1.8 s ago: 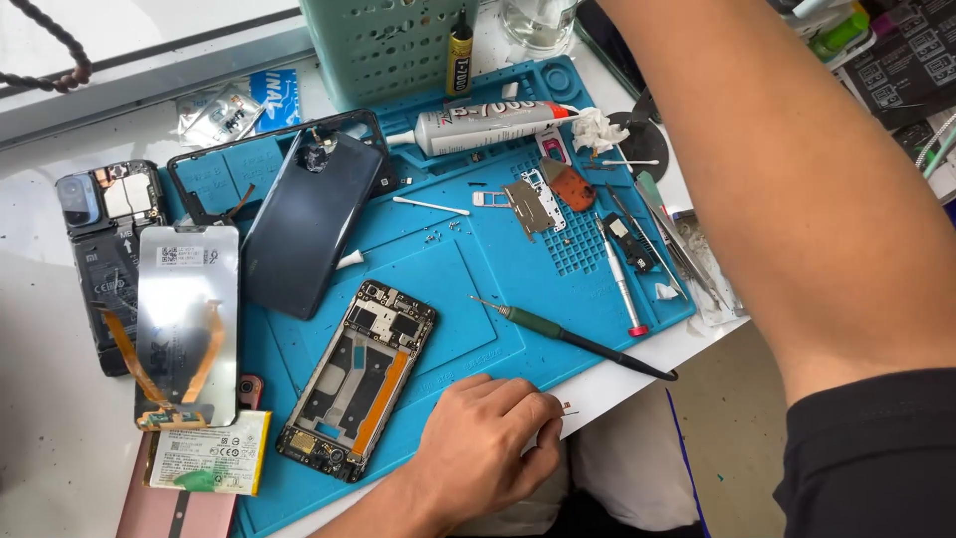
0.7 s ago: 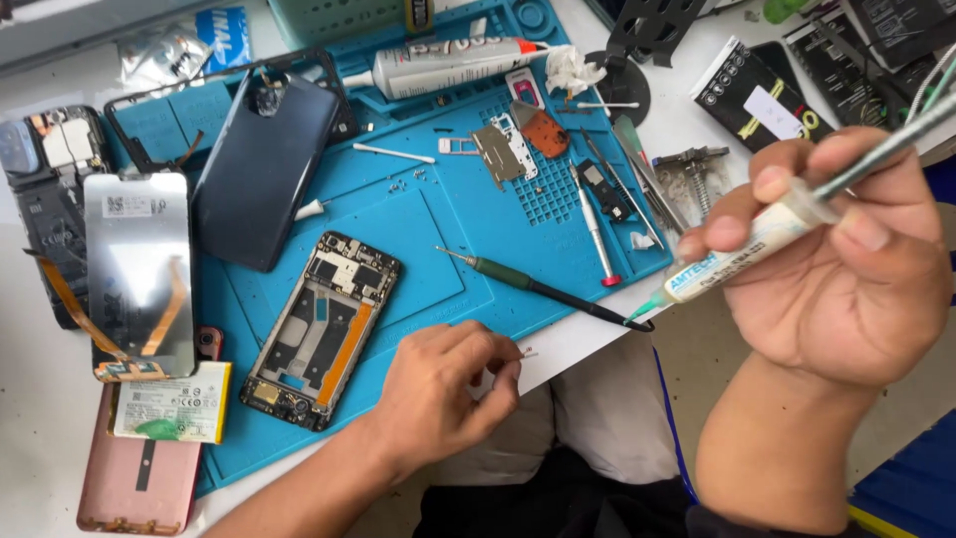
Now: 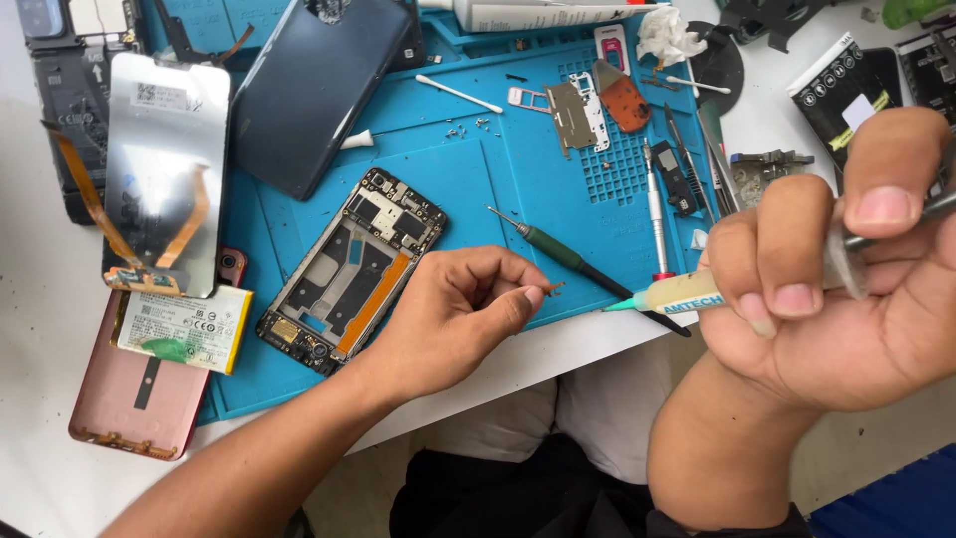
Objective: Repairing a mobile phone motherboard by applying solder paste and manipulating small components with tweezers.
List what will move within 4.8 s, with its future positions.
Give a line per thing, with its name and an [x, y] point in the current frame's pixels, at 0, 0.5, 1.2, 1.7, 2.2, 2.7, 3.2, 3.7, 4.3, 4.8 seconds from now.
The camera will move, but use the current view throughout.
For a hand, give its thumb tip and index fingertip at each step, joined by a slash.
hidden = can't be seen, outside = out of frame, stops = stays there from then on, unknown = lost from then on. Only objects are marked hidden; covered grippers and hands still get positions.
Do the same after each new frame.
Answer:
Amtech solder paste syringe with green tip: [732, 284] [681, 274] [655, 254] [651, 254] [644, 251] [655, 250] stops
tiny orange flex cable component: [553, 288] [543, 285] [532, 283] [534, 284] [533, 283] stops
left hand: [537, 291]/[543, 302] [522, 281]/[548, 292] [515, 275]/[537, 294] stops
right hand: [950, 232]/[855, 246] [896, 212]/[856, 241] [835, 184]/[809, 217] [832, 174]/[809, 208] [836, 168]/[801, 206] [843, 171]/[814, 202] [842, 161]/[802, 200] [852, 168]/[813, 201] [854, 176]/[812, 204] [844, 178]/[809, 204]

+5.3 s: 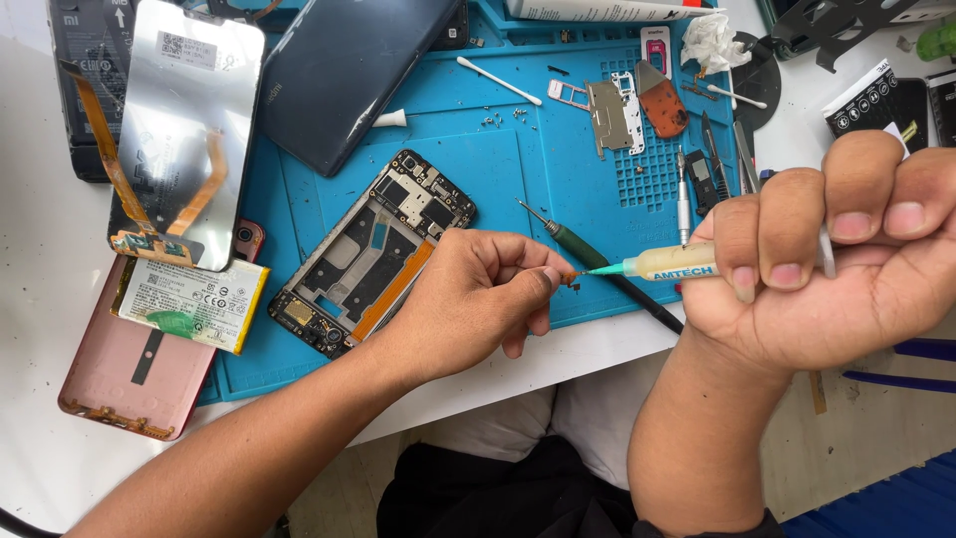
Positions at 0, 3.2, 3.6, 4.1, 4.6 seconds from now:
tiny orange flex cable component: [574, 278] [599, 319] [590, 282] [593, 287] [595, 295]
left hand: [551, 272]/[574, 289] [583, 314]/[592, 331] [576, 287]/[583, 295] [574, 281]/[585, 298] [570, 292]/[590, 304]
right hand: [939, 204]/[895, 233] outside [689, 112]/[687, 117] [635, 289]/[632, 259] [608, 300]/[615, 273]

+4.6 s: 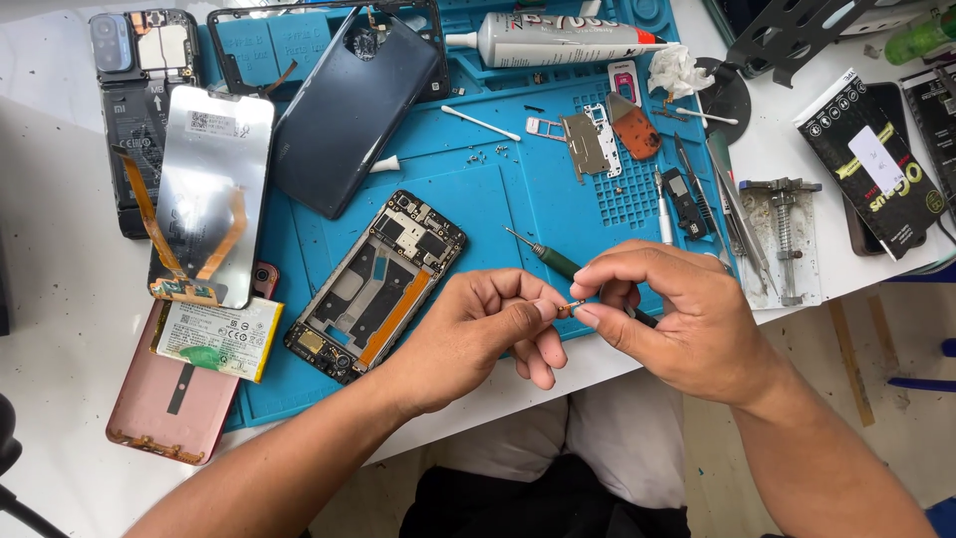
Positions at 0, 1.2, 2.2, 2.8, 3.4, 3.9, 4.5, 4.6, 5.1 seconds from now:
tiny orange flex cable component: [569, 306] [570, 311] [522, 261] [503, 242] stops
long steel tweezers: [744, 229] [744, 229] [744, 229] [711, 207] [761, 253] [649, 205] [524, 289] [522, 286] [533, 295]
left hand: [547, 305]/[567, 315] [557, 320]/[557, 312] [515, 270]/[489, 299] [464, 248]/[469, 291] [457, 253]/[470, 287] [456, 256]/[473, 287] stops
right hand: [580, 310]/[583, 284] [582, 315]/[577, 290] [772, 231]/[780, 206] [742, 243]/[751, 233] [792, 234]/[794, 231] [703, 231]/[739, 183] [569, 282]/[595, 272] [567, 279]/[603, 266] [576, 288]/[599, 286]

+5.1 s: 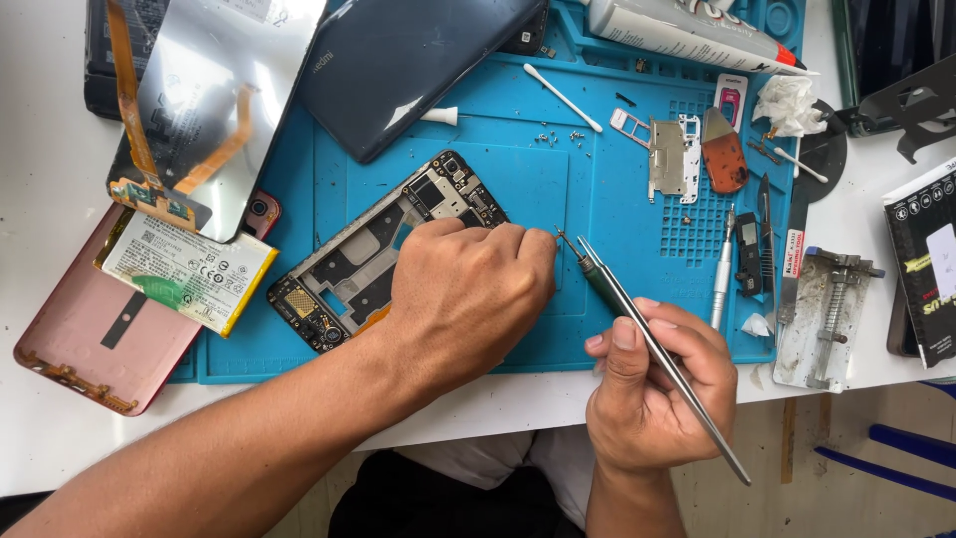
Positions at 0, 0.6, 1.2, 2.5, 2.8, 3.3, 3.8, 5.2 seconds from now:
right hand: [635, 325]/[662, 329] [635, 321]/[655, 317] [632, 319]/[650, 314] [629, 315]/[647, 310] [631, 315]/[646, 309] [629, 313]/[645, 311] [625, 316]/[641, 314] [624, 318]/[637, 313]

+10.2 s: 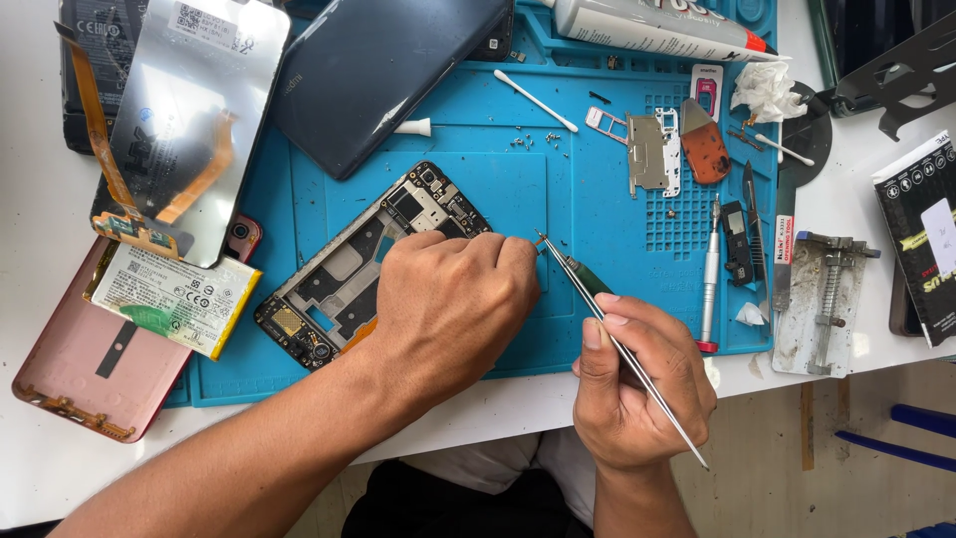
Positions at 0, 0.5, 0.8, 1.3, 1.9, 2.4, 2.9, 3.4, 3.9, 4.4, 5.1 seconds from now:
left hand: [493, 255]/[494, 292] [493, 255]/[494, 292] [500, 255]/[494, 291] [497, 256]/[495, 292] [501, 255]/[495, 291] [497, 258]/[495, 293] [485, 267]/[499, 294] [499, 264]/[505, 287] [499, 257]/[504, 290] [501, 260]/[503, 290] [508, 269]/[508, 288]
right hand: [601, 323]/[615, 320] [602, 322]/[613, 319] [602, 322]/[614, 319] [600, 320]/[613, 317] [597, 320]/[612, 316] [600, 320]/[609, 319] [600, 328]/[612, 326] [599, 313]/[614, 318] [595, 308]/[614, 305] [598, 306]/[617, 300] [604, 320]/[619, 316]

